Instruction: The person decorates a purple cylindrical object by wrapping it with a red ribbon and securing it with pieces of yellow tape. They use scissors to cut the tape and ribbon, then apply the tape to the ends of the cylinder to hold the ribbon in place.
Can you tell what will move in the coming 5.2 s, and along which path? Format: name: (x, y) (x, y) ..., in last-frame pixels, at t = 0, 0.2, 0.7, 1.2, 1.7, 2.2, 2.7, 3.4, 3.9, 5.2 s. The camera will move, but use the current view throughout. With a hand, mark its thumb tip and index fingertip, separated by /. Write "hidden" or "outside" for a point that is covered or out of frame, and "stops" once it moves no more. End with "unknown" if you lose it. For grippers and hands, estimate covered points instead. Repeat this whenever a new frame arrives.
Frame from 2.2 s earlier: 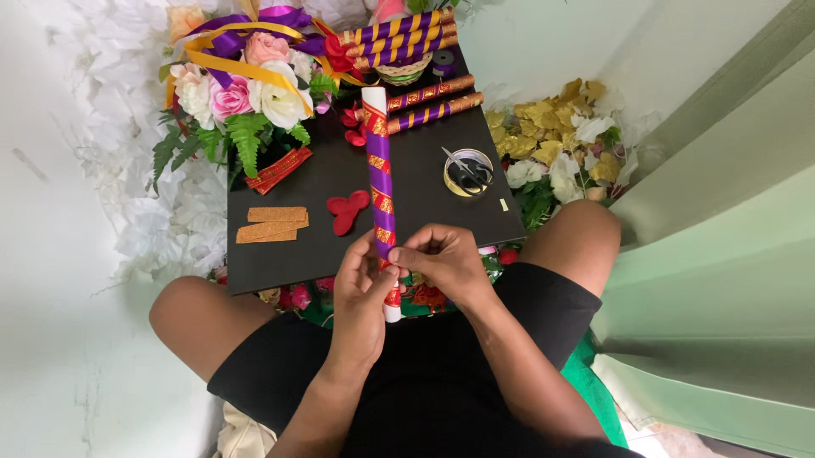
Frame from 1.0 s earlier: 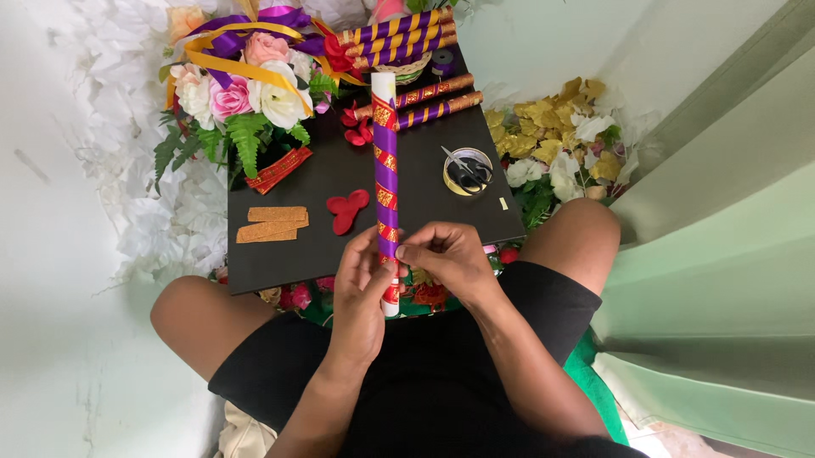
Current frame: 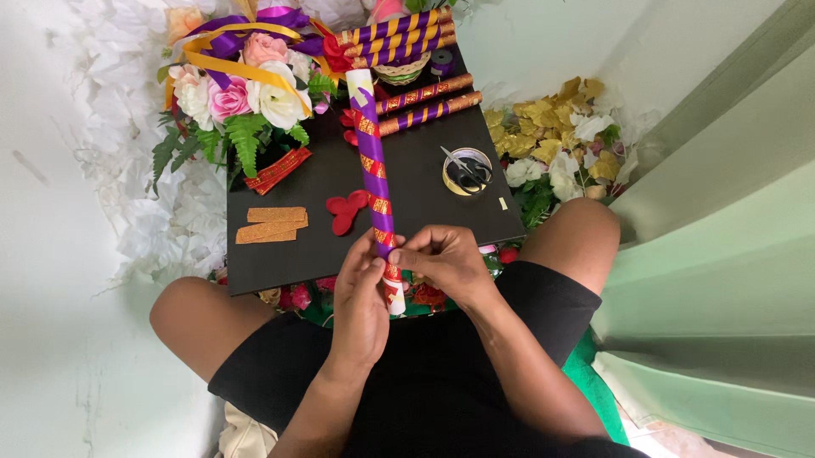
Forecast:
tube wrapped in purple and red ribbon: (378, 195) (375, 197) (365, 199) (365, 204) (356, 192) (350, 192) (363, 187) (351, 186) (338, 190) (324, 184)
left hand: (381, 258)/(379, 224) (381, 256)/(380, 228) (376, 252)/(378, 231) (378, 244)/(379, 227) (376, 241)/(373, 221) (370, 237)/(372, 219) (383, 240)/(363, 209) (376, 240)/(359, 205) (374, 236)/(361, 209) (362, 233)/(346, 206)
right hand: (393, 256)/(401, 256) (392, 256)/(400, 255) (389, 262)/(392, 258) (385, 261)/(396, 256) (391, 262)/(397, 258) (395, 261)/(397, 255) (390, 260)/(395, 254) (384, 262)/(388, 253) (381, 264)/(389, 254) (378, 270)/(386, 262)

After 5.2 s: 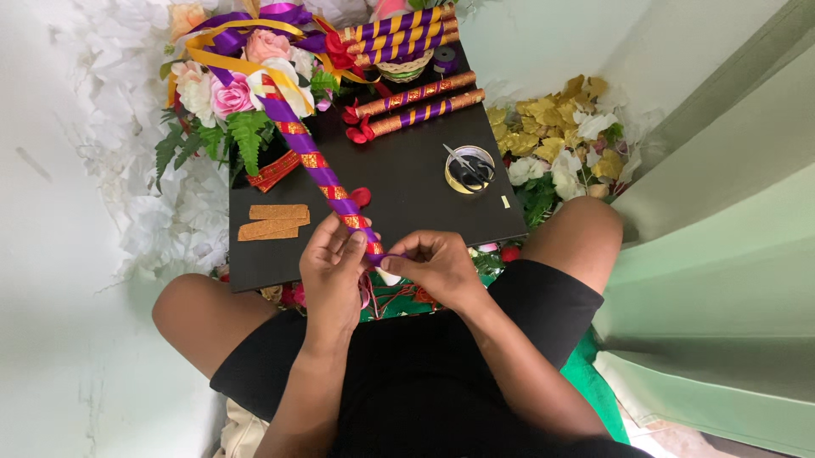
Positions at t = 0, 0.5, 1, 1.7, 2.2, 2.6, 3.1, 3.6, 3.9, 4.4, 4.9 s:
tube wrapped in purple and red ribbon: (327, 182) (324, 179) (317, 176) (276, 190) (269, 187) (283, 186) (296, 179) (319, 178) (322, 176) (328, 175) (327, 183)
small strip of yellow tape: hidden hidden hidden (419, 254) (422, 250) (420, 247) (400, 253) (398, 264) (398, 264) (399, 267) (399, 271)
left hand: (365, 231)/(348, 204) (359, 230)/(345, 202) (349, 236)/(345, 202) (368, 250)/(320, 198) (355, 244)/(312, 193) (365, 247)/(324, 192) (378, 255)/(336, 193) (389, 258)/(350, 192) (390, 260)/(352, 198) (395, 261)/(358, 197) (400, 266)/(361, 202)
right hand: (381, 268)/(388, 260) (386, 257)/(387, 251) (385, 261)/(381, 257) (435, 236)/(431, 224) (425, 258)/(422, 257) (424, 248)/(420, 245) (407, 264)/(403, 257) (407, 262)/(416, 225) (409, 265)/(414, 233) (413, 261)/(411, 228) (410, 265)/(407, 224)

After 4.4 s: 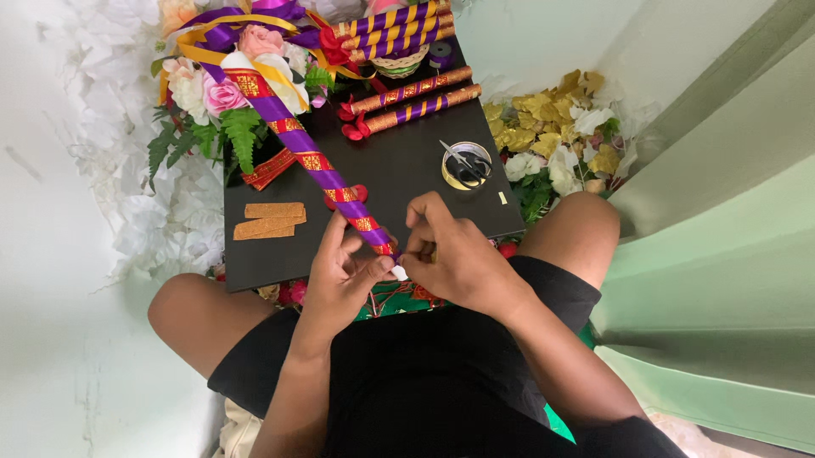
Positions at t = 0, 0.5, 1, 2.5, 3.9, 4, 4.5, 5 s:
tube wrapped in purple and red ribbon: (322, 172) (322, 180) (326, 186) (341, 205) (400, 186) stops
black-handled scissors: (463, 163) (463, 163) (463, 163) (463, 163) (463, 163) (463, 163) (468, 158) (539, 153)
left hand: (391, 258)/(354, 194) (397, 263)/(356, 199) (392, 270)/(363, 201) (389, 287)/(369, 230) (408, 247)/(384, 215) (398, 248)/(376, 218) (377, 236)/(381, 233) (444, 179)/(448, 180)
right hand: (410, 258)/(407, 225) (407, 262)/(403, 220) (407, 275)/(410, 236) (413, 290)/(413, 255) (468, 260)/(471, 265) (478, 245)/(480, 243) (468, 184)/(467, 172) (559, 172)/(556, 161)

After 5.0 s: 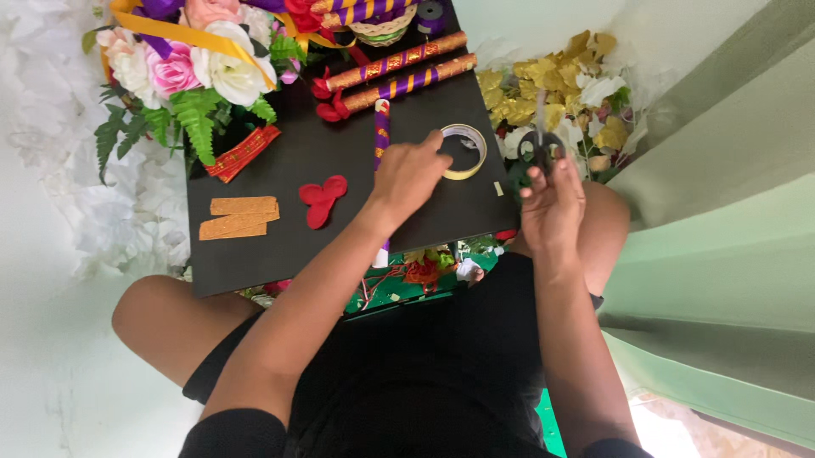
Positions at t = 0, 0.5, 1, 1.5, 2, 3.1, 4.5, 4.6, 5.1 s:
black-handled scissors: (540, 140) (453, 182) (434, 189) stops
roll of yellow tape: (460, 151) (376, 213) (356, 297) (372, 321) (385, 334) (389, 342) (384, 342) (387, 342) (391, 344)
left hand: (432, 168)/(438, 169) (398, 240)/(376, 239) (383, 327)/(369, 289) (412, 350)/(386, 299) (422, 356)/(408, 314) (425, 378)/(408, 321) (424, 373)/(409, 325) (427, 376)/(410, 324) (433, 384)/(411, 325)
right hand: (562, 162)/(558, 149) (462, 202)/(459, 194) (426, 237)/(416, 229) (400, 319)/(398, 311) (416, 302)/(418, 319) (411, 311)/(421, 321) (410, 346)/(406, 337) (411, 342)/(414, 336) (415, 325)/(424, 334)

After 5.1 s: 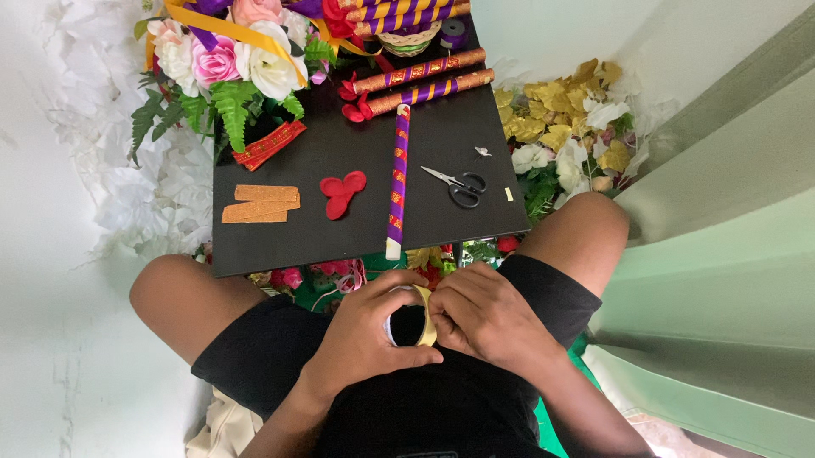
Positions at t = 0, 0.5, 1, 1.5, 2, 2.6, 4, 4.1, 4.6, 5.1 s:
left hand: (445, 361)/(425, 307) (440, 351)/(426, 297) (448, 353)/(431, 297) (438, 352)/(427, 301) (437, 345)/(420, 298) (440, 349)/(426, 297) (391, 332)/(424, 260) (394, 321)/(424, 251) (439, 344)/(414, 253) (435, 360)/(423, 300)
right hand: (431, 303)/(439, 312) (426, 320)/(426, 308) (443, 294)/(445, 311) (427, 320)/(423, 290) (430, 302)/(435, 305) (428, 305)/(434, 305) (427, 290)/(421, 275) (424, 283)/(420, 266) (423, 285)/(421, 280) (424, 282)/(425, 284)

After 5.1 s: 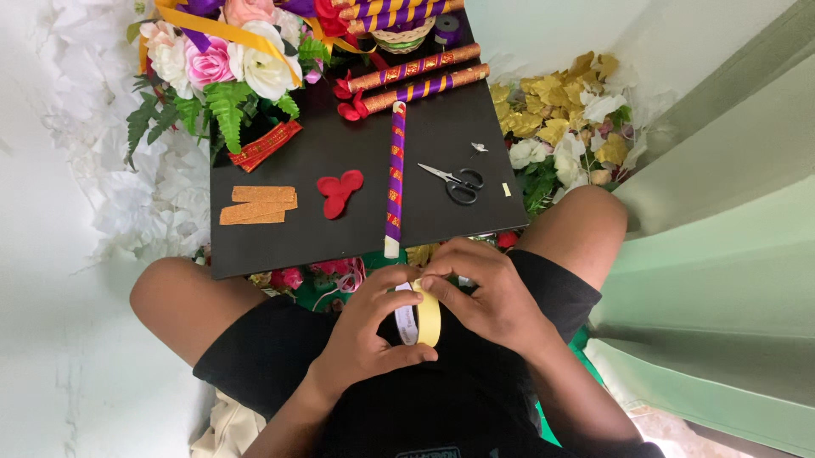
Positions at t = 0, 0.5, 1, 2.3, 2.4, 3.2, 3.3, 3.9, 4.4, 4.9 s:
black-handled scissors: (451, 179) (451, 179) (451, 179) (512, 285) (502, 306) (468, 315) (464, 318) (466, 284) (464, 215) (445, 240)
roll of yellow tape: (418, 314) (415, 317) (413, 322) (403, 330) (406, 331) (419, 349) (420, 350) (411, 306) (477, 195) (485, 187)
wider piece of yellow tape: hidden hidden hidden hidden hidden (428, 311) (430, 311) (402, 255) (356, 260) (386, 268)
left hand: (435, 357)/(421, 297) (430, 360)/(434, 304) (425, 364)/(427, 289) (412, 373)/(413, 280) (414, 375)/(418, 283) (427, 396)/(436, 304) (429, 398)/(437, 307) (431, 355)/(396, 255) (354, 268)/(340, 237) (385, 270)/(378, 237)
right hand: (421, 279)/(423, 281) (426, 279)/(417, 277) (437, 249)/(427, 251) (509, 312)/(484, 283) (512, 358)/(497, 314) (471, 360)/(455, 325) (473, 360)/(458, 333) (427, 330)/(440, 289) (475, 225)/(466, 204) (413, 266)/(422, 234)

